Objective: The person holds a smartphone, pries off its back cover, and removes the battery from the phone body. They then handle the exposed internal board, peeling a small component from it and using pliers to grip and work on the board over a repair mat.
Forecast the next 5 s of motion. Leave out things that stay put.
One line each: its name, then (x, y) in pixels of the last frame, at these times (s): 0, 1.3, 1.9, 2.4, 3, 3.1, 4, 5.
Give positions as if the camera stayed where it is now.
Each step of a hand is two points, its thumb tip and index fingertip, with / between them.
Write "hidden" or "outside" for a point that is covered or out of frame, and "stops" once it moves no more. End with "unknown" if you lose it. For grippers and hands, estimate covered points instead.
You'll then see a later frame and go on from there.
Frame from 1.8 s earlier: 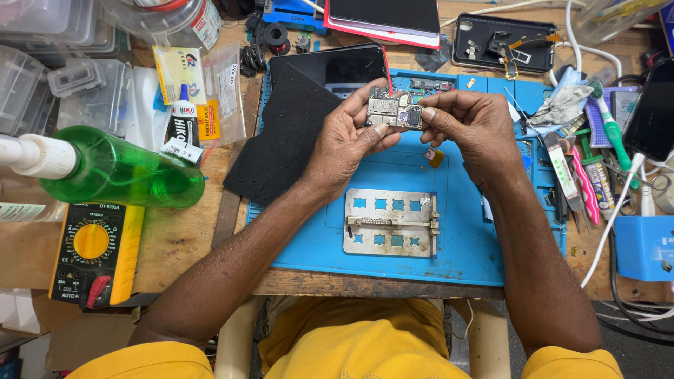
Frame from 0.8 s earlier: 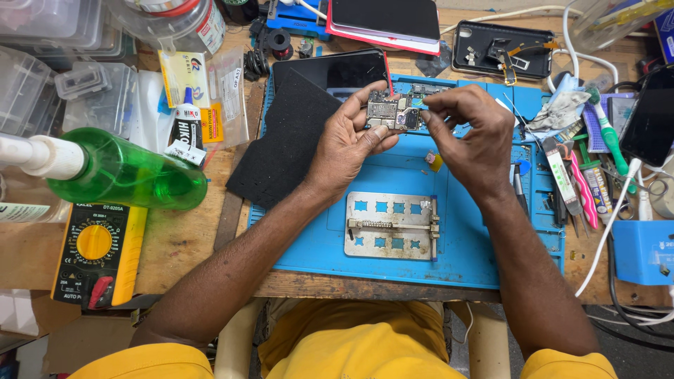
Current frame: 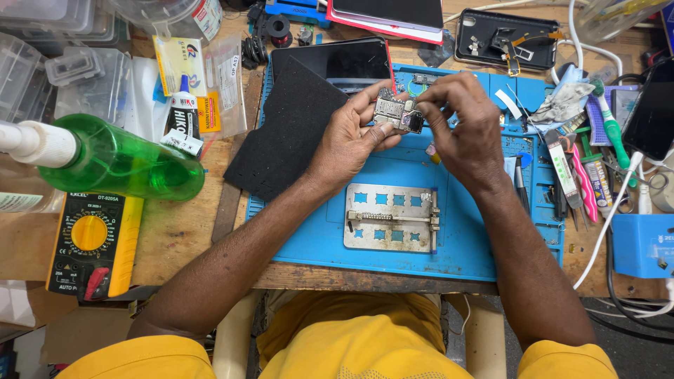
small phone circuit board: (397, 113) (360, 87) (363, 95) (365, 94) (365, 98) (366, 100) (374, 103) (379, 104)
green and white toothbrush: (612, 126) (612, 126) (606, 126) (634, 120) (667, 128) stops
purple plastic tray: (609, 116) (609, 116) (609, 116) (606, 107) (640, 90) stops
left hand: (392, 126)/(392, 80) (360, 105)/(352, 53) (360, 108)/(355, 61) (361, 107)/(356, 61) (361, 109)/(358, 67) (362, 110)/(359, 68) (369, 114)/(368, 72) (375, 115)/(372, 71)
right hand: (419, 102)/(425, 101) outside (574, 138)/(587, 123) (600, 100)/(606, 90) (602, 140)/(583, 121) (590, 136)/(583, 122) (582, 127)/(587, 121) (580, 130)/(591, 114)

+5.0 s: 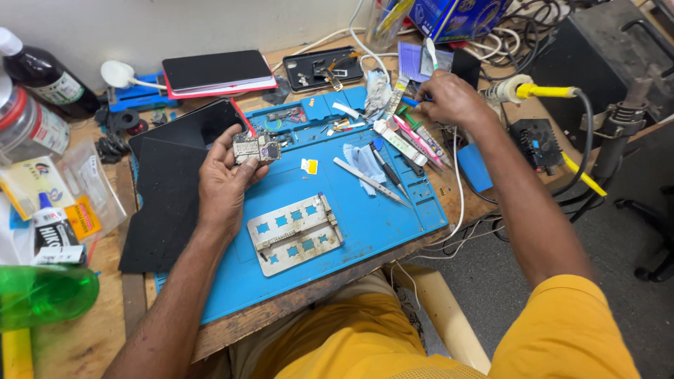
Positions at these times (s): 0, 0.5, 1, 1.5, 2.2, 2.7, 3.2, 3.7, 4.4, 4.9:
small phone circuit board: (256, 148) (257, 149) (271, 143) (275, 145) (271, 140) (268, 137) (263, 135) (255, 137) stops
blue-handled cutting pliers: (413, 103) (443, 80) (358, 210) (355, 205) (356, 202) (383, 158) (391, 157) (388, 167) (343, 225) (329, 155)
left hand: (256, 158)/(238, 125) (258, 157)/(244, 124) (261, 148)/(253, 122) (262, 147)/(256, 124) (267, 147)/(254, 122) (269, 146)/(253, 118) (257, 144)/(249, 122) (238, 140)/(246, 119) (238, 144)/(244, 119) (235, 144)/(245, 110)
right hand: (419, 110)/(420, 97) (466, 67)/(452, 67) (371, 220)/(372, 205) (392, 209)/(336, 211) (398, 194)/(349, 204) (405, 155)/(393, 148) (412, 154)/(386, 149) (406, 166)/(386, 141) (342, 231)/(317, 219) (313, 158)/(318, 141)

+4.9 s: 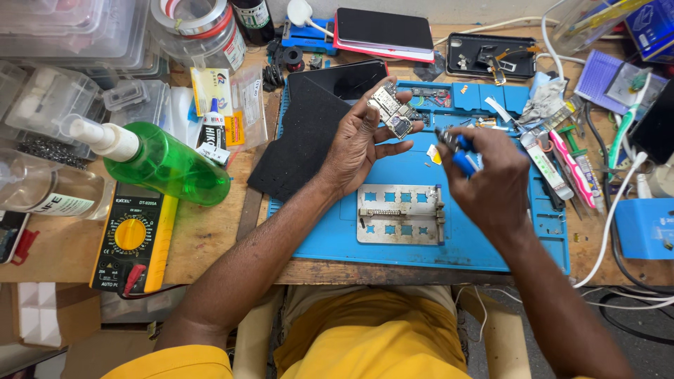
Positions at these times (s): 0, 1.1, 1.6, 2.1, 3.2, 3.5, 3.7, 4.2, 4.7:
small phone circuit board: (392, 112) (379, 110) (380, 112) (384, 115) (401, 139) (403, 144) (406, 148) (388, 124) (400, 132)
blue-handled cutting pliers: (459, 151) (429, 135) (429, 141) (428, 139) (452, 123) (451, 123) (450, 123) (437, 136) (441, 134)
left hand: (373, 108)/(389, 78) (368, 113)/(367, 107) (371, 116)/(368, 115) (376, 124)/(368, 125) (399, 146)/(400, 129) (404, 155)/(407, 140) (409, 160)/(412, 142) (393, 134)/(394, 109) (383, 123)/(400, 117)
right hand: (440, 147)/(454, 132) (405, 158)/(437, 127) (406, 158)/(435, 128) (405, 155)/(436, 127) (430, 132)/(427, 135) (428, 132)/(427, 136) (426, 130)/(425, 134) (414, 138)/(417, 139) (419, 144)/(420, 145)

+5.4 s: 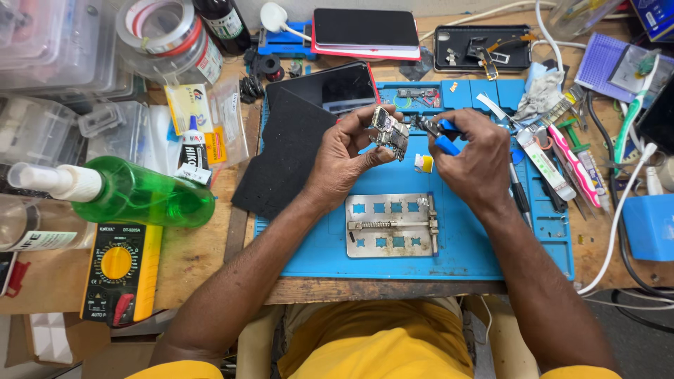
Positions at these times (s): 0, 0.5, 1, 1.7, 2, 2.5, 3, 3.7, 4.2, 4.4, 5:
small phone circuit board: (389, 133) (390, 139) (390, 142) (388, 144) (382, 144) (381, 145) (369, 129) (375, 132) stops
blue-handled cutting pliers: (438, 134) (422, 141) (419, 141) (414, 144) (410, 144) (407, 147) (430, 134) (426, 144) stops
left hand: (394, 160)/(393, 110) (395, 167)/(390, 121) (396, 169)/(391, 125) (397, 168)/(388, 127) (396, 167)/(384, 126) (395, 167)/(382, 128) (362, 129)/(378, 116) (384, 137)/(383, 126) (384, 143)/(380, 136) stops
right hand: (428, 137)/(431, 128) (416, 147)/(425, 130) (415, 149)/(424, 130) (409, 150)/(417, 133) (407, 152)/(415, 135) (403, 152)/(413, 137) (415, 136)/(421, 119) (425, 150)/(426, 126) (425, 146)/(427, 130) stops

